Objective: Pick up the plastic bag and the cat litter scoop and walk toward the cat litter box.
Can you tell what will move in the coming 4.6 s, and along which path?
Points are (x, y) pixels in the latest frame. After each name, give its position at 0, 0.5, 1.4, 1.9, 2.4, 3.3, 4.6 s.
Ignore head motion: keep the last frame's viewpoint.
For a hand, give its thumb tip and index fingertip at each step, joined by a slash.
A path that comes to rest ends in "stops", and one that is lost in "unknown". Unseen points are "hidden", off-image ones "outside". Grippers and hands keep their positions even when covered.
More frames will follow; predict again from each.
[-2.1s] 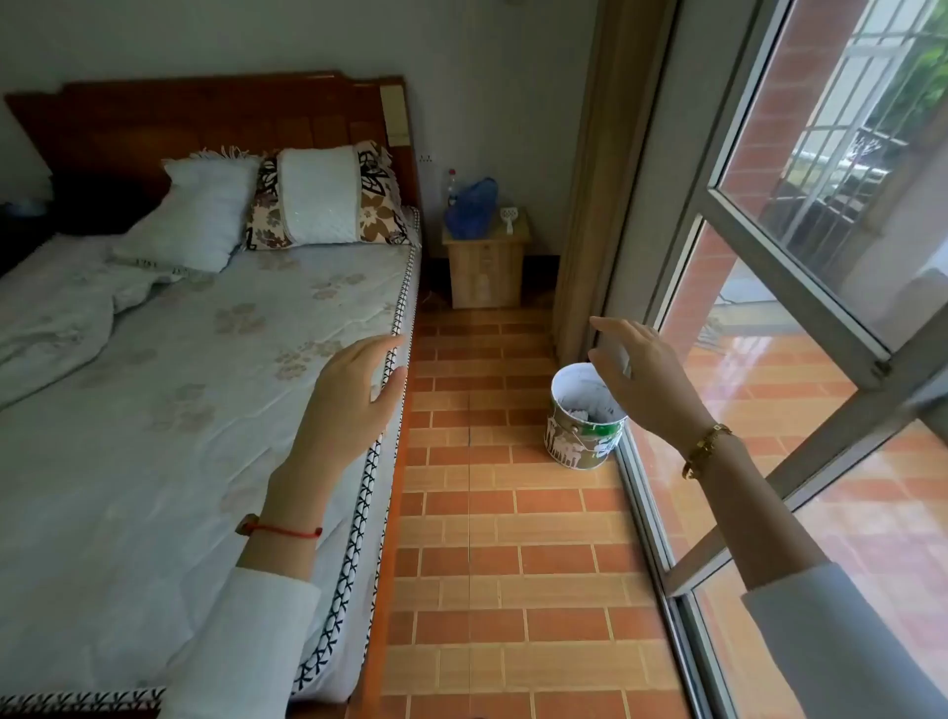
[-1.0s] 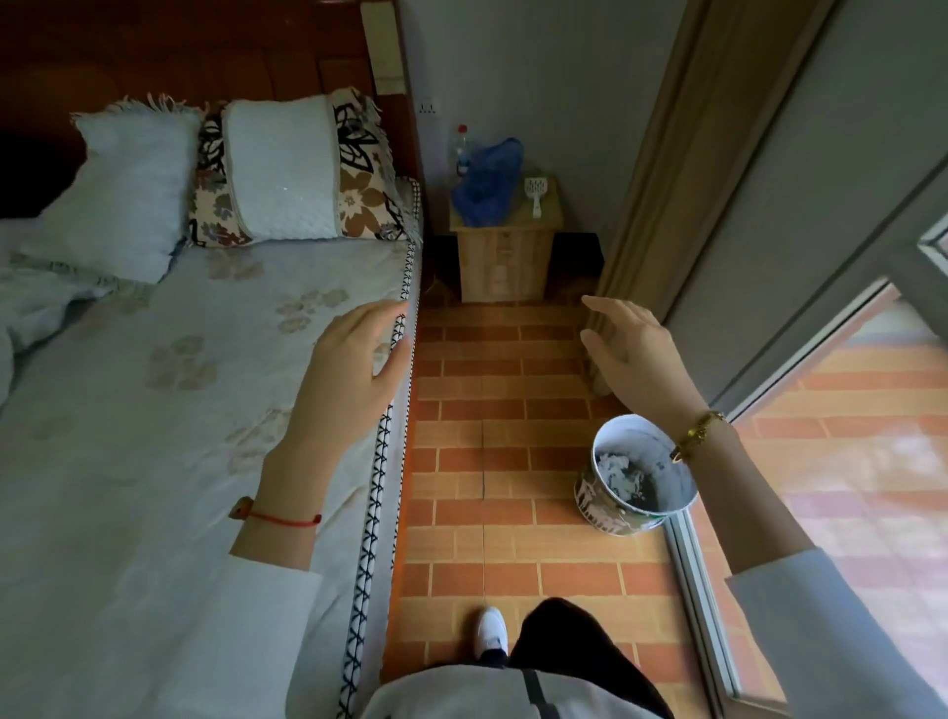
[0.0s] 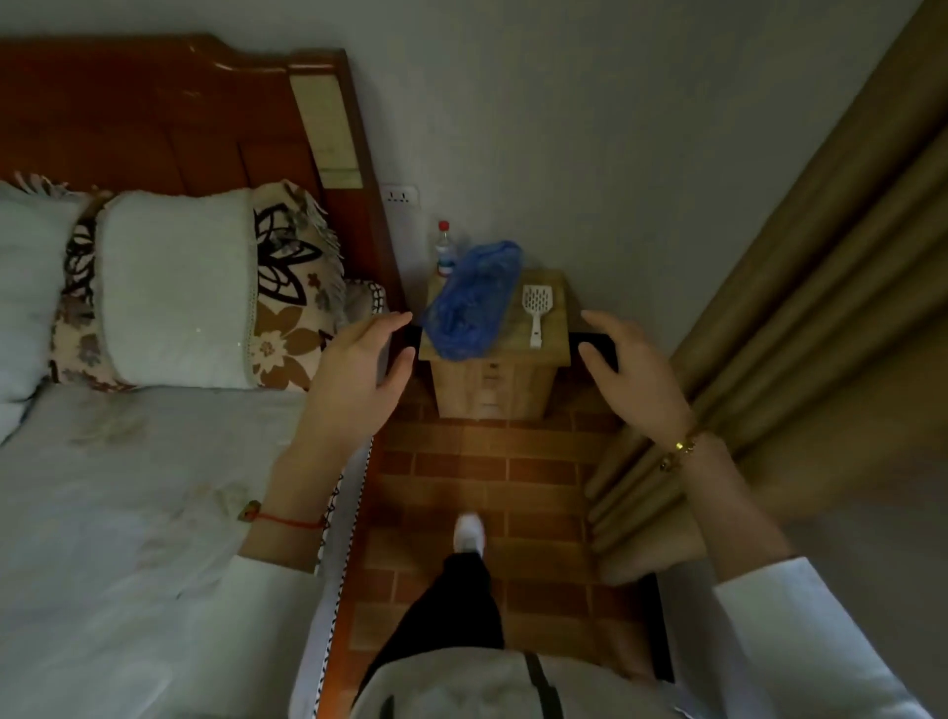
blue plastic bag: (472, 301) (472, 301) (474, 294) (478, 279) (452, 237) (353, 343) hidden
white slotted litter scoop: (536, 310) (536, 310) (535, 308) (537, 307) (517, 248) (378, 309) outside
left hand: (408, 349)/(406, 313) (437, 221)/(436, 210) (449, 321)/(416, 343) (444, 312)/(442, 315) (413, 265)/(407, 275) (357, 438)/(357, 439) unknown
right hand: (584, 343)/(583, 311) (554, 227)/(555, 218) (529, 314)/(534, 319) (536, 316)/(541, 320) (515, 249)/(517, 255) (397, 313)/(399, 313) outside

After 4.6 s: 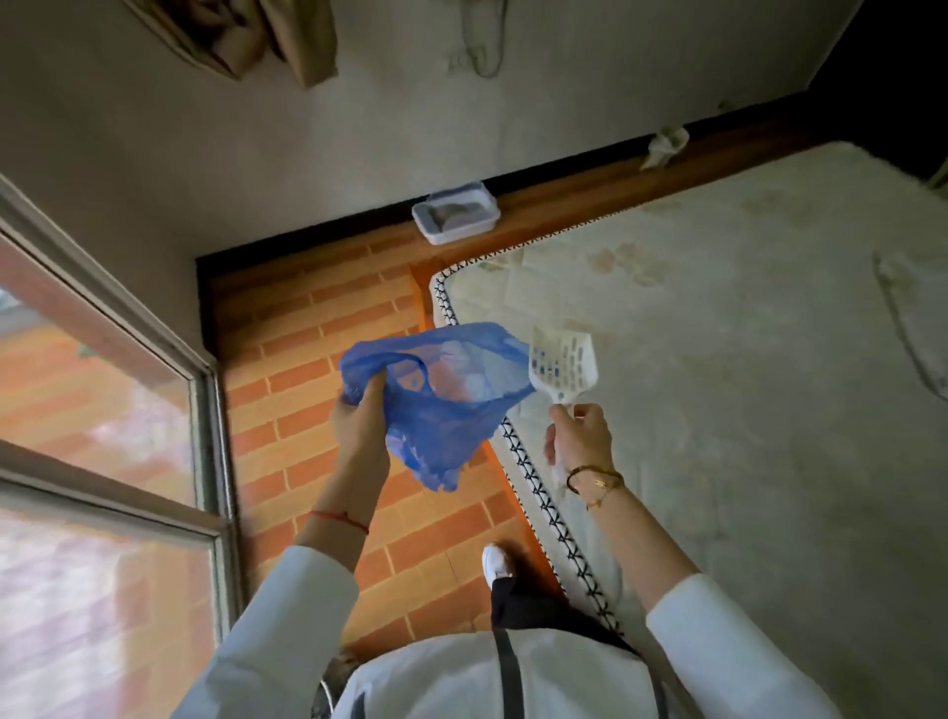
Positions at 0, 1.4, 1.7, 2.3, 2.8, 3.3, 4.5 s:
blue plastic bag: (437, 394) (308, 87) (337, 37) (390, 14) (401, 6) (413, 16) (394, 206)
white slotted litter scoop: (563, 385) (376, 94) (400, 62) (442, 39) (439, 27) (439, 34) (403, 207)
left hand: (382, 371)/(381, 379) (279, 59)/(282, 68) (316, 14)/(319, 22) outside/(376, 7) (380, 2)/(384, 5) (388, 26)/(388, 25) (393, 228)/(392, 227)
right hand: (554, 411)/(561, 415) (375, 108)/(378, 109) (397, 75)/(398, 79) (437, 47)/(440, 50) (441, 37)/(441, 36) (448, 41)/(450, 39) (411, 209)/(410, 209)

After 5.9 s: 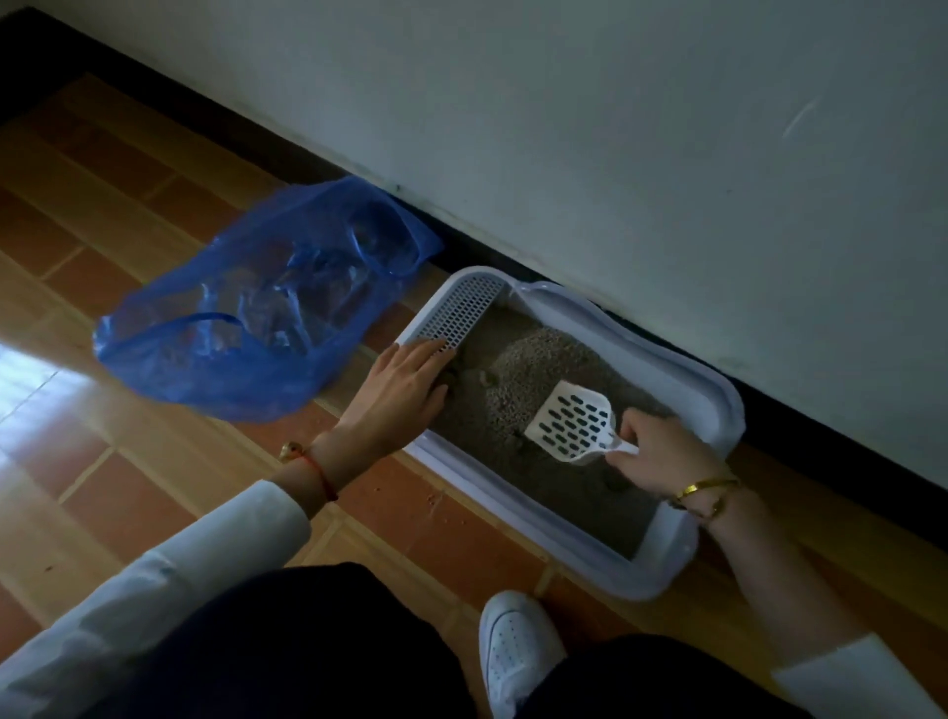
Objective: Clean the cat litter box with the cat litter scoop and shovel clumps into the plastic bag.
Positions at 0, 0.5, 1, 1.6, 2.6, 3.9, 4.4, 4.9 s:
blue plastic bag: (267, 304) (267, 304) (267, 304) (267, 304) (245, 292) (282, 338) (294, 334) (302, 334)
white slotted litter scoop: (588, 430) (533, 455) (546, 399) (553, 377) (407, 290) (526, 395) (468, 404) (478, 406)
left hand: (441, 384)/(451, 345) (424, 388)/(435, 354) (407, 380)/(418, 348) (401, 385)/(413, 350) (344, 385)/(342, 343) (377, 393)/(386, 349) (386, 392)/(402, 355) (387, 391)/(405, 350)
right hand: (607, 449)/(618, 447) (532, 468)/(547, 469) (562, 435)/(570, 438) (563, 413)/(573, 421) (429, 322)/(436, 320) (545, 411)/(549, 403) (477, 405)/(477, 406) (497, 420)/(499, 415)

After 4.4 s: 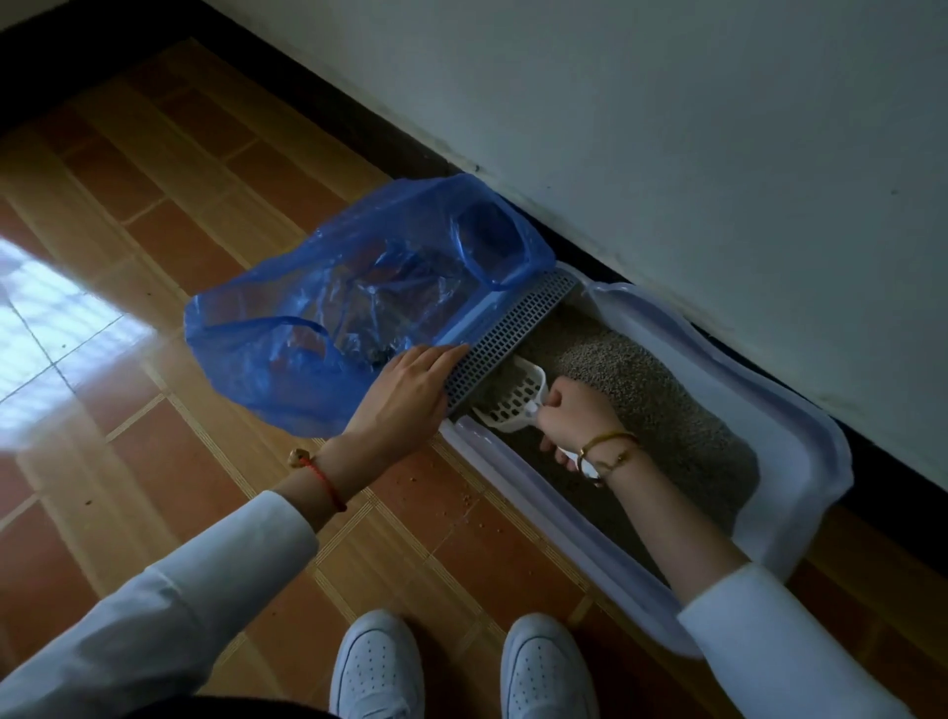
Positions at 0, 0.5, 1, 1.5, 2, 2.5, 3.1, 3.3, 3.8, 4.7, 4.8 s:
blue plastic bag: (363, 301) (370, 303) (368, 311) (358, 310) (345, 298) (336, 295) (359, 309) (372, 314) (382, 317) (371, 315) (372, 314)
white slotted litter scoop: (526, 406) (536, 410) (595, 411) (583, 393) (449, 297) (412, 286) (611, 406) (704, 491) (735, 537) (681, 473) (683, 457)
left hand: (442, 379)/(463, 343) (442, 379)/(467, 338) (449, 384)/(471, 345) (443, 382)/(464, 344) (418, 386)/(430, 366) (422, 387)/(434, 365) (486, 378)/(505, 353) (511, 381)/(533, 357) (550, 374)/(566, 360) (510, 370)/(531, 350) (509, 368)/(530, 348)
right hand: (536, 409)/(535, 410) (555, 428)/(558, 424) (619, 443)/(618, 438) (610, 424)/(609, 416) (475, 322)/(481, 311) (452, 313)/(442, 278) (630, 431)/(630, 435) (726, 500)/(730, 516) (745, 513)/(772, 530) (706, 480)/(703, 496) (707, 475)/(707, 489)

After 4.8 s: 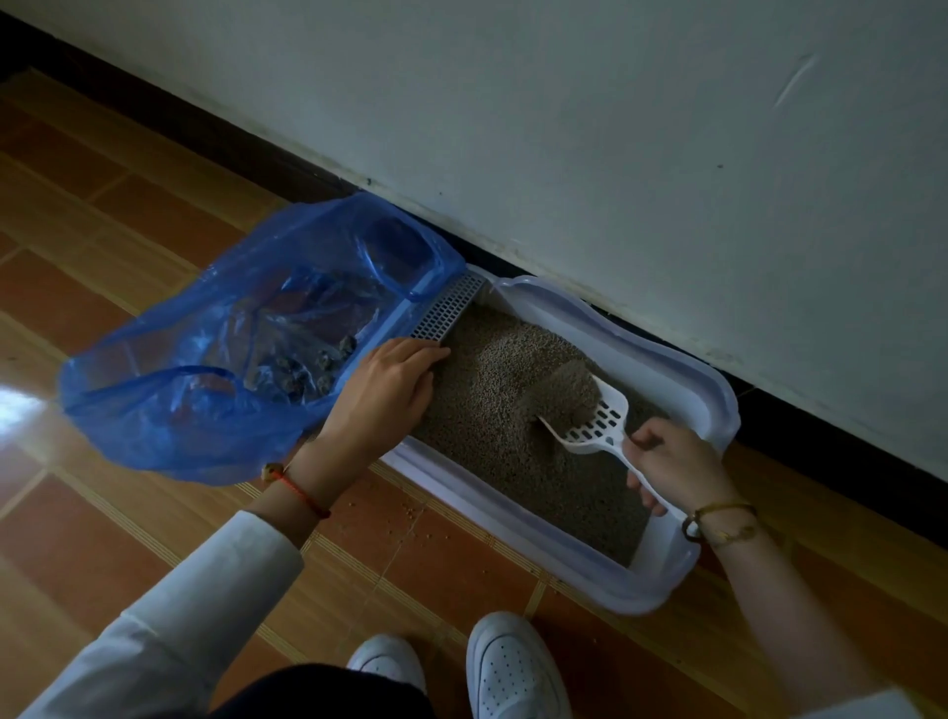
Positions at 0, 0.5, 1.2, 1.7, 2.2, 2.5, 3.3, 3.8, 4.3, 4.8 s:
white slotted litter scoop: (600, 427) (571, 395) (505, 354) (348, 301) (355, 285) (514, 363) (448, 364) (485, 390) (539, 375) (488, 334)
left hand: (425, 372)/(444, 349) (414, 371)/(431, 347) (367, 374)/(377, 344) (343, 382)/(345, 367) (347, 391)/(355, 368) (354, 372)/(371, 342) (375, 376)/(391, 347) (379, 380)/(391, 348) (386, 382)/(402, 350) (368, 383)/(372, 346)
right hand: (622, 440)/(624, 452) (601, 423)/(600, 433) (534, 385)/(534, 391) (378, 314)/(378, 294) (393, 303)/(396, 293) (541, 380)/(546, 389) (456, 372)/(463, 375) (510, 411)/(511, 416) (567, 399)/(565, 409) (518, 361)/(517, 367)

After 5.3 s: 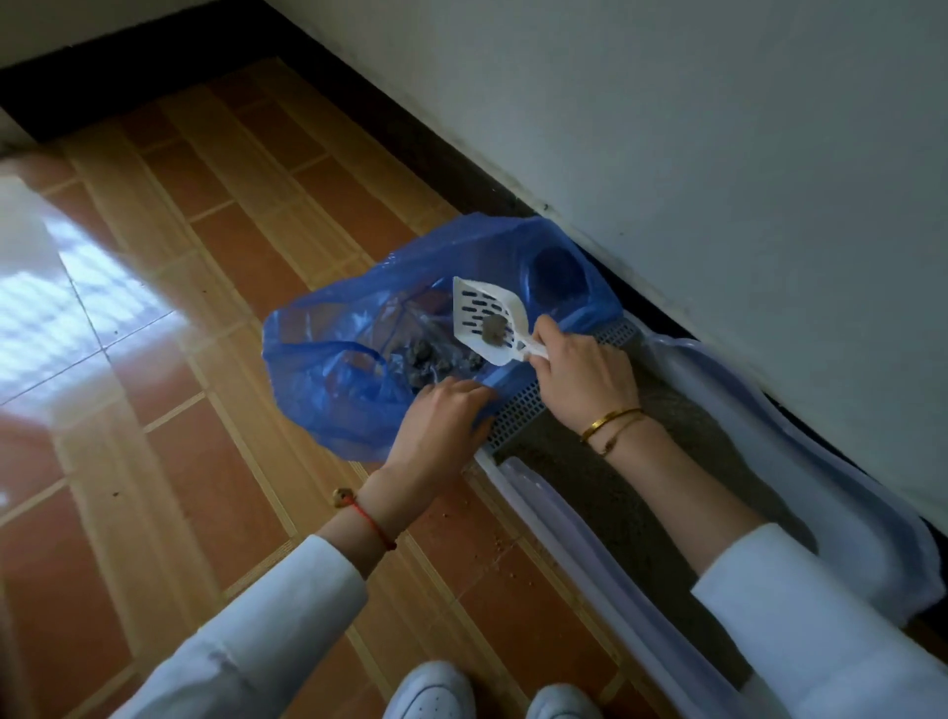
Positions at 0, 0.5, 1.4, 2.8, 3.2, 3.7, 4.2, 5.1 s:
white slotted litter scoop: (504, 329) (507, 314) (681, 544) (562, 463) (648, 481) (675, 451) (636, 391) (509, 321)
left hand: (487, 418)/(500, 396) (489, 419)/(503, 396) (533, 426)/(557, 399) (493, 413)/(527, 393) (499, 408)/(534, 388) (505, 414)/(537, 387) (503, 408)/(520, 374) (493, 412)/(512, 393)
right hand: (531, 348)/(537, 334) (536, 337)/(539, 315) (709, 552)/(719, 562) (575, 487)/(578, 489) (678, 516)/(672, 519) (714, 486)/(705, 490) (668, 424)/(661, 427) (544, 346)/(543, 326)

